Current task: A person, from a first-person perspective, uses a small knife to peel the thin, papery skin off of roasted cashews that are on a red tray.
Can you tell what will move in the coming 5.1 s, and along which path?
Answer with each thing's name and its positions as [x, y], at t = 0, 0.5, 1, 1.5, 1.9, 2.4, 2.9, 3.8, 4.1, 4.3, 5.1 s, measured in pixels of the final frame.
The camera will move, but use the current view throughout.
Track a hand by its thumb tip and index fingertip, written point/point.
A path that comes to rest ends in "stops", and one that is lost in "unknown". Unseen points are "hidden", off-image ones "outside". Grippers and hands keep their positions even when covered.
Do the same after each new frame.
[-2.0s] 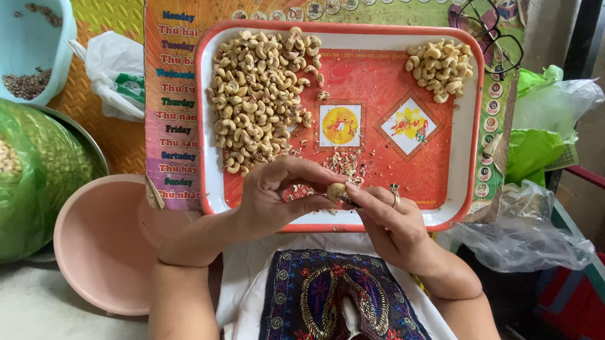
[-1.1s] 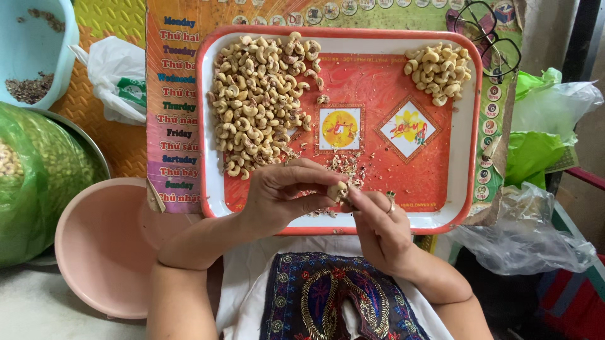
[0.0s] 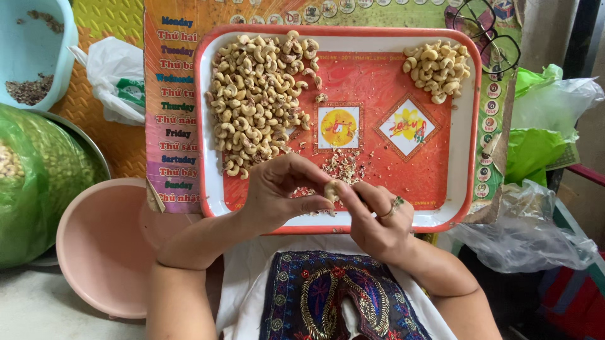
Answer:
cashew nut: [333, 190] [335, 188] [332, 192] [332, 200] [331, 200] [332, 200] [331, 201] [333, 205] [333, 205] [330, 203] [330, 199]
left hand: [328, 207]/[327, 177] [331, 202]/[335, 178] [334, 208]/[329, 183] [335, 213]/[329, 196] [333, 213]/[327, 196] [335, 215]/[328, 194] [333, 215]/[328, 193] [335, 215]/[331, 195] [333, 216]/[329, 197] [332, 217]/[327, 197] [332, 215]/[328, 187]
right hand: [363, 200]/[337, 186] [354, 208]/[340, 188] [359, 211]/[336, 195] [352, 214]/[334, 202] [358, 218]/[334, 201] [360, 213]/[337, 198] [355, 215]/[332, 200] [354, 222]/[337, 203] [355, 221]/[334, 207] [359, 221]/[336, 205] [365, 207]/[341, 193]

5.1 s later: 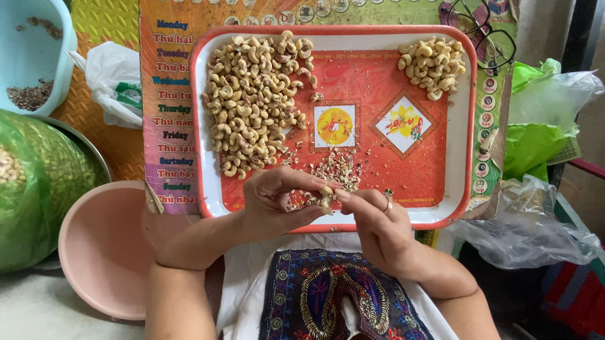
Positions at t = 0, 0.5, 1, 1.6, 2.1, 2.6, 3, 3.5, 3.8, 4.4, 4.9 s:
cashew nut: [325, 196] [328, 199] [331, 201] [334, 199] [336, 198] [335, 197] [332, 190] [332, 191] [334, 192] [336, 191] [334, 186]
left hand: [327, 213]/[322, 185] [332, 214]/[327, 191] [330, 211]/[326, 199] [333, 213]/[333, 194] [340, 206]/[339, 189] [334, 214]/[337, 187] [330, 205]/[329, 180] [331, 207]/[328, 183] [332, 207]/[330, 182] [334, 205]/[337, 178] [333, 203]/[332, 177]
right hand: [360, 205]/[335, 191] [358, 213]/[334, 199] [354, 220]/[343, 199] [364, 214]/[344, 197] [369, 211]/[343, 191] [369, 205]/[340, 192] [359, 206]/[344, 190] [361, 207]/[337, 188] [358, 205]/[338, 185] [366, 195]/[347, 178] [357, 204]/[339, 185]

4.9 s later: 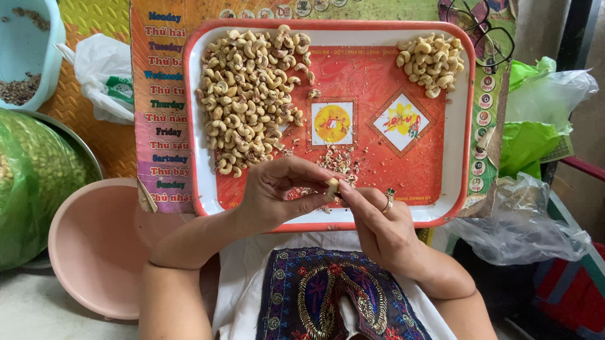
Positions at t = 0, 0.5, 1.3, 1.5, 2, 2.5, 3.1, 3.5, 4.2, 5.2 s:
small knife: [349, 198] [349, 199] [346, 196] [342, 198] [340, 199] [358, 197] [362, 190] [369, 200] [414, 46] [360, 176]
cashew nut: [333, 186] [336, 190] [331, 189] [332, 188] [332, 190] [333, 191] [336, 192] [343, 195] hidden hidden
left hand: [331, 203]/[331, 177] [334, 205]/[334, 181] [332, 202]/[335, 179] [331, 202]/[333, 179] [334, 199]/[334, 176] [338, 207]/[335, 174] [333, 197]/[335, 181] [334, 198]/[342, 185] [305, 204]/[312, 188] [273, 154]/[280, 138]
right hand: [355, 204]/[338, 185] [359, 203]/[348, 183] [361, 202]/[352, 181] [352, 206]/[344, 186] [357, 204]/[339, 187] [367, 203]/[362, 180] [353, 188]/[348, 178] [351, 192]/[348, 188] [412, 48]/[408, 35] [371, 184]/[355, 152]

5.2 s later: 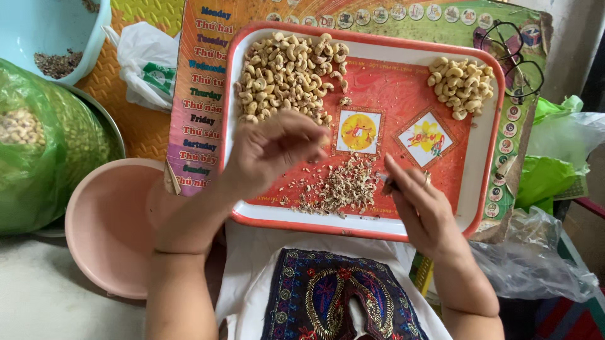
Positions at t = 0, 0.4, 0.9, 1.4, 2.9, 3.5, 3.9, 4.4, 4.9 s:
small knife: [388, 183] [362, 201] [361, 193] [365, 197] [373, 195] [373, 195] [373, 195] [373, 195] [380, 200]
cashew nut: [323, 142] [348, 182] [351, 185] [351, 184] [346, 183] [349, 186] [348, 182] [351, 179] [349, 176]
left hand: [314, 149]/[324, 135] [341, 195]/[354, 171] [349, 202]/[358, 172] [342, 199]/[352, 171] [347, 201]/[349, 169] [344, 202]/[349, 174] [351, 197]/[348, 169] [349, 192]/[353, 168] [346, 187]/[355, 164]
right hand: [397, 193]/[386, 160] [378, 209]/[366, 190] [372, 201]/[360, 180] [370, 207]/[364, 178] [378, 204]/[372, 177] [372, 204]/[356, 186] [369, 191]/[351, 176] [375, 203]/[366, 181] [381, 209]/[376, 180]

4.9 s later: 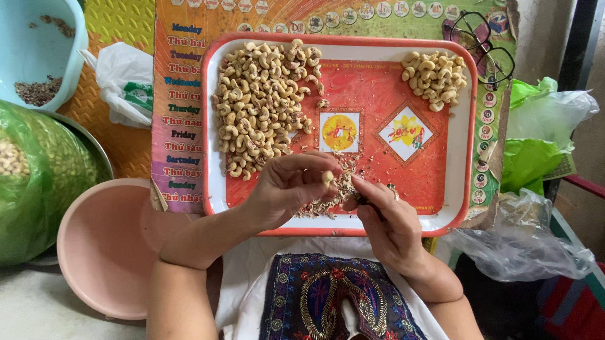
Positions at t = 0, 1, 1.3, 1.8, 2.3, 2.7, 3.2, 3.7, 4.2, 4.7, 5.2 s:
small knife: [360, 198] [371, 196] [365, 197] [348, 199] [345, 203] [347, 203] [349, 202] [362, 193] [372, 186] [368, 192] [365, 198]
cashew nut: [327, 178] [344, 198] [336, 191] [336, 188] [337, 193] [342, 189] [340, 192] [342, 195] [383, 117] [408, 70] [404, 64]
left hand: [325, 188]/[333, 165] [342, 206]/[341, 188] [336, 195]/[338, 186] [332, 200]/[338, 174] [332, 206]/[335, 174] [333, 200]/[336, 172] [334, 203]/[336, 176] [336, 206]/[337, 181] [344, 154]/[352, 143] [402, 65]/[404, 65] [292, 66]/[298, 59]
right hand: [362, 207]/[354, 179] [349, 202]/[350, 191] [361, 202]/[346, 182] [354, 207]/[343, 188] [361, 208]/[343, 195] [366, 204]/[344, 194] [359, 209]/[346, 190] [365, 207]/[351, 190] [366, 188]/[369, 184] [362, 198]/[358, 181] [358, 200]/[362, 200]

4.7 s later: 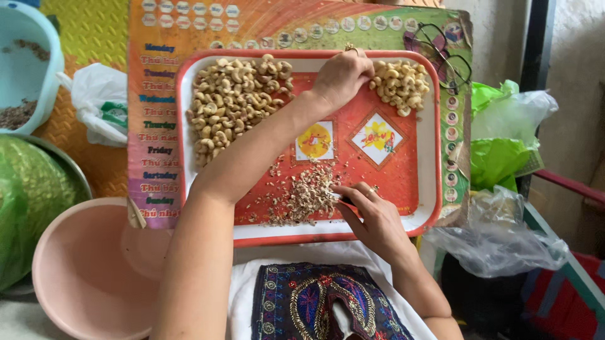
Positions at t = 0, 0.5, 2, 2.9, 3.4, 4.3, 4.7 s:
small knife: [344, 199] [342, 206] [332, 207] [347, 216] [355, 205] [325, 193] [328, 192]
cashew nut: hidden hidden [310, 187] [322, 195] [319, 198] [318, 186] [318, 186]
left hand: [370, 78]/[371, 78] [263, 83]/[268, 77] [299, 196]/[307, 176] [317, 202]/[318, 193] [312, 202]/[320, 185] [310, 195]/[315, 177] [309, 197]/[315, 180]
right hand: [338, 206]/[334, 189] [335, 208]/[338, 207] [340, 212]/[327, 188] [327, 191]/[324, 199] [332, 189]/[329, 193] [343, 201]/[319, 187] [346, 203]/[322, 186]

